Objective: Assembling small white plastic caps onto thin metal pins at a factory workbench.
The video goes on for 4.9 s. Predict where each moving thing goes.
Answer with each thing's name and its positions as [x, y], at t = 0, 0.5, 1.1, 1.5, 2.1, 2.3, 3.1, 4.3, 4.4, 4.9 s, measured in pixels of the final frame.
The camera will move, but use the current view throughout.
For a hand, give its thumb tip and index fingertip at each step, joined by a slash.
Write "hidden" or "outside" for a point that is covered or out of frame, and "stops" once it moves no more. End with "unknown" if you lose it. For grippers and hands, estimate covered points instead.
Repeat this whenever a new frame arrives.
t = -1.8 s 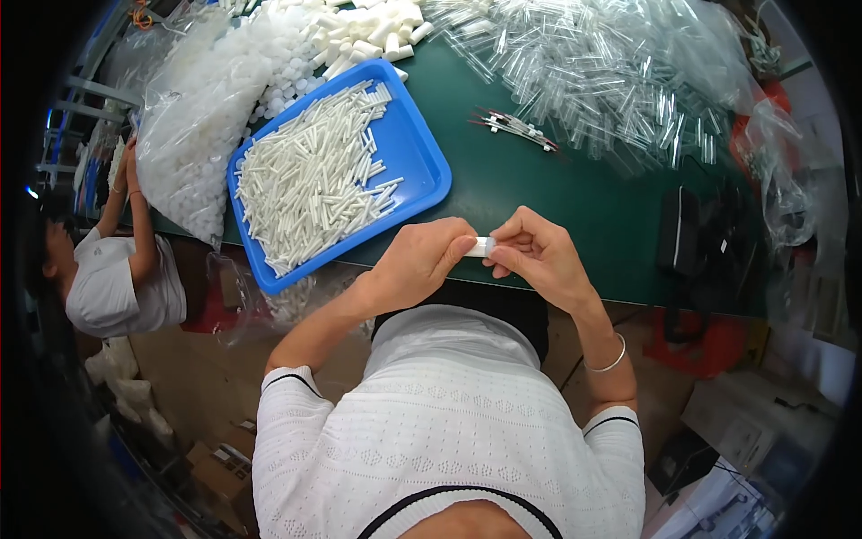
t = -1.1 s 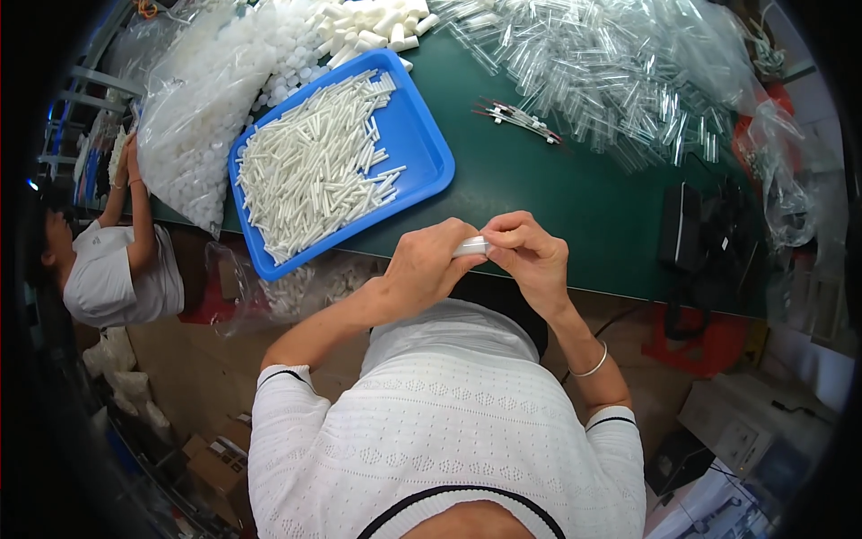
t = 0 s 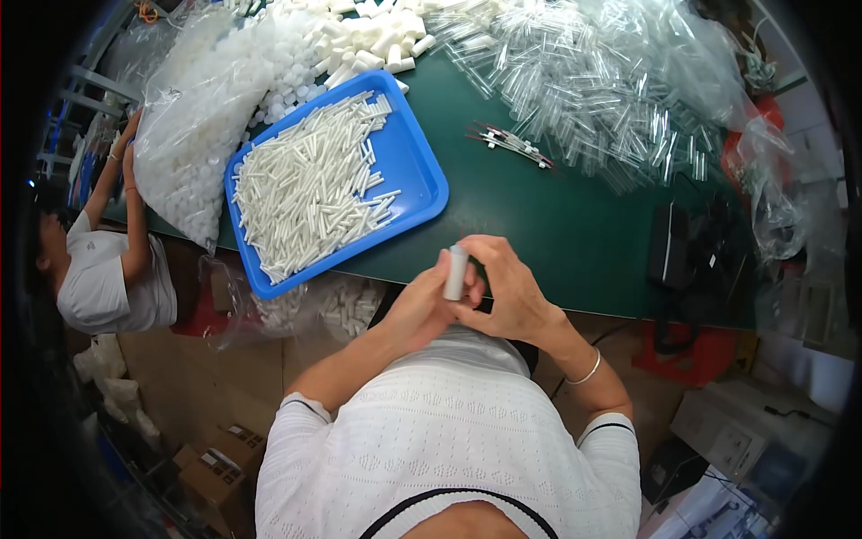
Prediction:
thin metal pin with red wires: hidden hidden [509, 216] [522, 212] [507, 221] [521, 219] [483, 225] [476, 225] [474, 227] [467, 240]
thin metal pin with red wires: hidden hidden [533, 222] [518, 220] [490, 218] stops
bunch of wired metal pins: [515, 146] [489, 182] [512, 189] stops
small translucent white cap: hidden hidden hidden hidden hidden hidden hidden [396, 192] [394, 191] [428, 217]
left hand: [440, 248]/[469, 280] [363, 325]/[356, 308] [490, 236]/[496, 211] [506, 228]/[510, 229] [412, 143]/[422, 144] [322, 81]/[326, 79] [300, 85]/[301, 76] [391, 183]/[393, 172] [393, 193]/[395, 182] [420, 208]/[438, 198]
right hand: [457, 307]/[465, 246] [515, 203]/[508, 176] [550, 229]/[552, 224] [543, 227]/[563, 202] [513, 226]/[502, 223] [528, 225]/[514, 222] [485, 234]/[481, 226] [478, 231]/[474, 228] [475, 232]/[470, 229] [470, 244]/[476, 252]

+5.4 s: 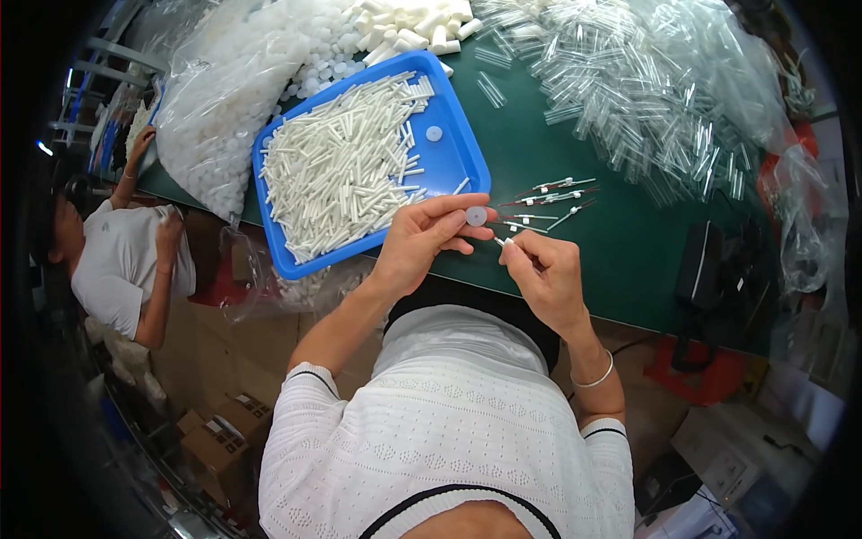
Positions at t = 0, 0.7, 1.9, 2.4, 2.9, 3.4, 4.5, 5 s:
thin metal pin with red wires: [505, 243] [508, 241] [494, 253] [503, 240] [530, 206] [502, 215] hidden hidden
small translucent white cap: [475, 216] [474, 223] [483, 247] [523, 226] [551, 203] [513, 211] [534, 196] [524, 216]
thin white sleeve: [461, 186] [461, 186] [461, 186] [461, 185] [492, 209] [491, 217] [506, 192] hidden
left hand: [462, 211]/[481, 197] [461, 225]/[477, 206] [477, 261]/[489, 237] [459, 191]/[451, 183] [483, 222]/[492, 206] [480, 221]/[487, 213] [486, 215]/[492, 189] [484, 226]/[493, 199]
right hand: [509, 246]/[516, 259] [513, 244]/[521, 261] [484, 254]/[480, 252] [527, 231]/[516, 210] [558, 212]/[545, 185] [506, 216]/[509, 213] [542, 199]/[528, 183] [519, 227]/[520, 205]

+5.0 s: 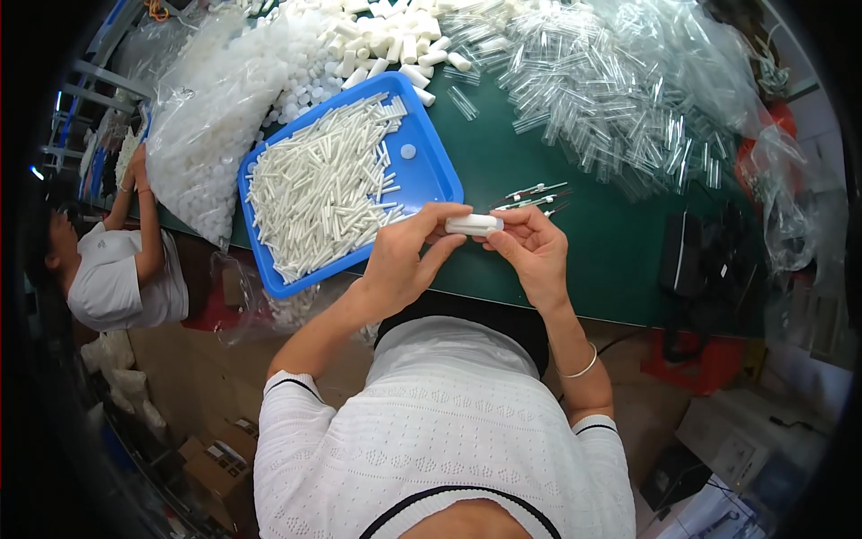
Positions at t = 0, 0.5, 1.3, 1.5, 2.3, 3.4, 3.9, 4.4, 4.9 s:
thin metal pin with red wires: [541, 220] [541, 220] [541, 220] [541, 220] [541, 220] [541, 220] [538, 224] [571, 229] [501, 255]
small translucent white cap: [497, 225] [538, 221] [524, 255] [495, 263] [489, 271] [480, 253] hidden hidden hidden
small translucent white cap: [408, 151] [408, 151] [408, 151] [408, 151] [408, 151] [408, 151] [408, 151] [406, 150] [459, 236]
white foam cylinder: [469, 225] [518, 208] [497, 253] [483, 262] [476, 272] [476, 281] hidden hidden hidden
clear plastic tube: [462, 104] [471, 109] [467, 251] [478, 263] [477, 273] [476, 282] hidden hidden hidden
left hand: [458, 238]/[464, 211] [471, 108]/[475, 99] [471, 263]/[486, 239] [482, 268]/[488, 265] [479, 284]/[478, 265] [463, 252]/[490, 285] [359, 329]/[352, 315] [403, 159]/[405, 143] [453, 236]/[465, 225]
right hand: [492, 236]/[492, 215] [517, 219]/[523, 199] [498, 263]/[506, 232] [498, 273]/[500, 262] [491, 279]/[484, 262] [478, 299]/[489, 253] [547, 225]/[550, 216] [581, 232]/[586, 225] [505, 262]/[499, 260]

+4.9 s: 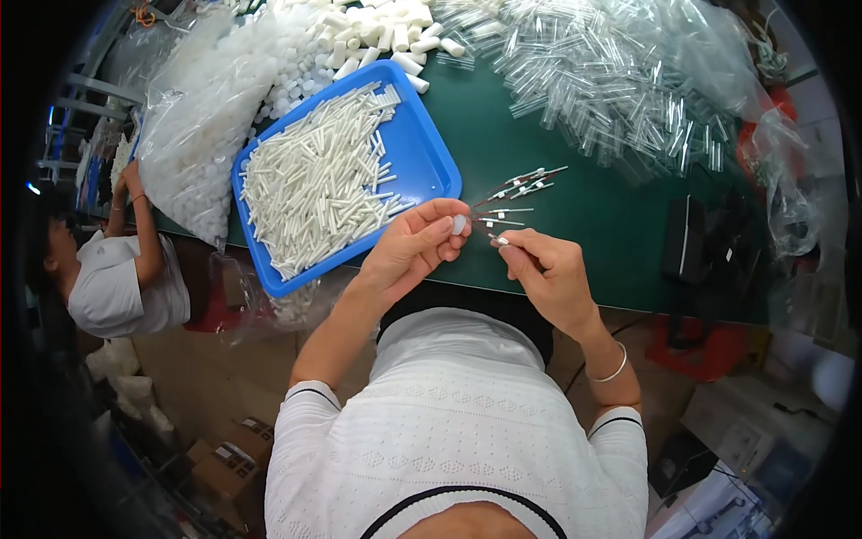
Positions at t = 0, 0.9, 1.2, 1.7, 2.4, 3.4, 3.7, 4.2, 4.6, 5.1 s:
thin metal pin with red wires: [501, 241] [499, 253] [492, 249] [482, 251] [481, 248] [468, 209] [488, 210] [519, 196] [503, 196] [516, 197]
small translucent white cap: [458, 224] [463, 231] [474, 241] [469, 248] [499, 232] [485, 207] [499, 210] [530, 195] [514, 194] [525, 197]
thin white sleeve: hidden hidden hidden hidden hidden [460, 209] [481, 207] [502, 188] [482, 188] [496, 189]
left hand: [452, 224]/[464, 212] [453, 231]/[465, 217] [461, 245]/[471, 227] [470, 263]/[471, 237] [385, 131]/[383, 125] [451, 212]/[453, 203] [470, 194]/[483, 162] [431, 82]/[432, 82] [427, 84]/[428, 68] [439, 123]/[437, 99]
right hand: [506, 249]/[500, 247] [500, 257]/[508, 264] [491, 256]/[498, 259] [478, 254]/[477, 249] [499, 235]/[484, 220] [496, 206]/[487, 193] [508, 199]/[494, 203] [534, 195]/[523, 186] [518, 194]/[507, 183] [528, 195]/[518, 186]

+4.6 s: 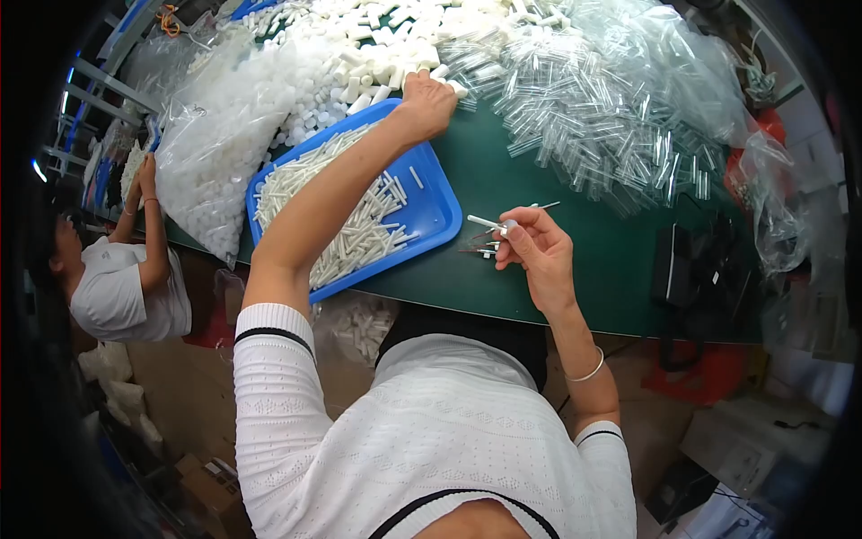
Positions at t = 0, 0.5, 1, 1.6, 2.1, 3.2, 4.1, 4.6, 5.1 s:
thin metal pin with red wires: [501, 228] [511, 229] [523, 230] [520, 232] [521, 251] hidden hidden hidden hidden
small translucent white cap: [510, 226] [520, 229] [531, 231] [527, 232] [527, 247] [550, 253] [505, 282] [495, 281] [486, 284]
thin white sleeve: [482, 221] [495, 222] [508, 222] [508, 225] [508, 245] hidden hidden hidden hidden
white foam cylinder: hidden hidden [468, 124] [496, 241] [496, 254] [530, 242] [491, 282] [479, 281] [475, 286]
clear plastic tube: hidden hidden [493, 202] [493, 202] [493, 202] [495, 178] [487, 282] [476, 280] [476, 285]
left hand: [435, 122]/[435, 107] [444, 160]/[443, 136] [462, 118]/[452, 110] [491, 250]/[495, 239] [481, 264]/[488, 247] [492, 181]/[496, 165] [488, 287]/[494, 284] [486, 288]/[480, 283] [481, 297]/[478, 279]
right hand: [515, 226]/[505, 217] [523, 227]/[515, 220] [534, 231]/[525, 222] [539, 230]/[518, 222] [540, 243]/[520, 239] [533, 253]/[539, 236] [508, 292]/[511, 275] [496, 290]/[496, 278] [490, 292]/[486, 274]

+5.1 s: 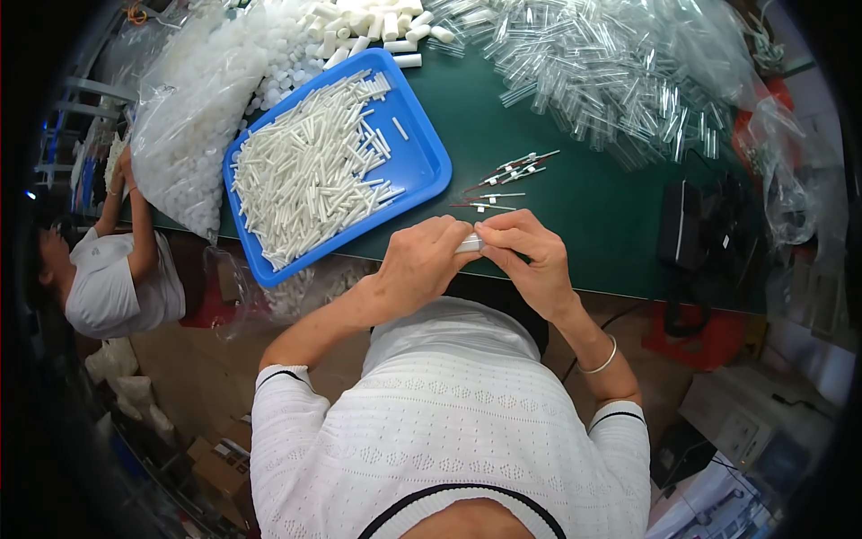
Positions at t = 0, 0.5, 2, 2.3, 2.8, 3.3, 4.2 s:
thin metal pin with red wires: [489, 208] [489, 208] [478, 218] [502, 249] [521, 223] [471, 220] [480, 230]
small translucent white cap: [480, 241] [487, 226] hidden hidden hidden hidden hidden
left hand: [475, 256]/[471, 236] [467, 220]/[480, 266] [377, 133]/[384, 128] [294, 84]/[293, 81] [367, 120]/[368, 109] [422, 196]/[441, 177] [424, 206]/[443, 188]
right hand: [484, 251]/[478, 231] [492, 239]/[486, 220] [498, 232]/[487, 215] [508, 281]/[502, 253] [515, 230]/[513, 230] [476, 226]/[480, 226] [482, 232]/[487, 238]

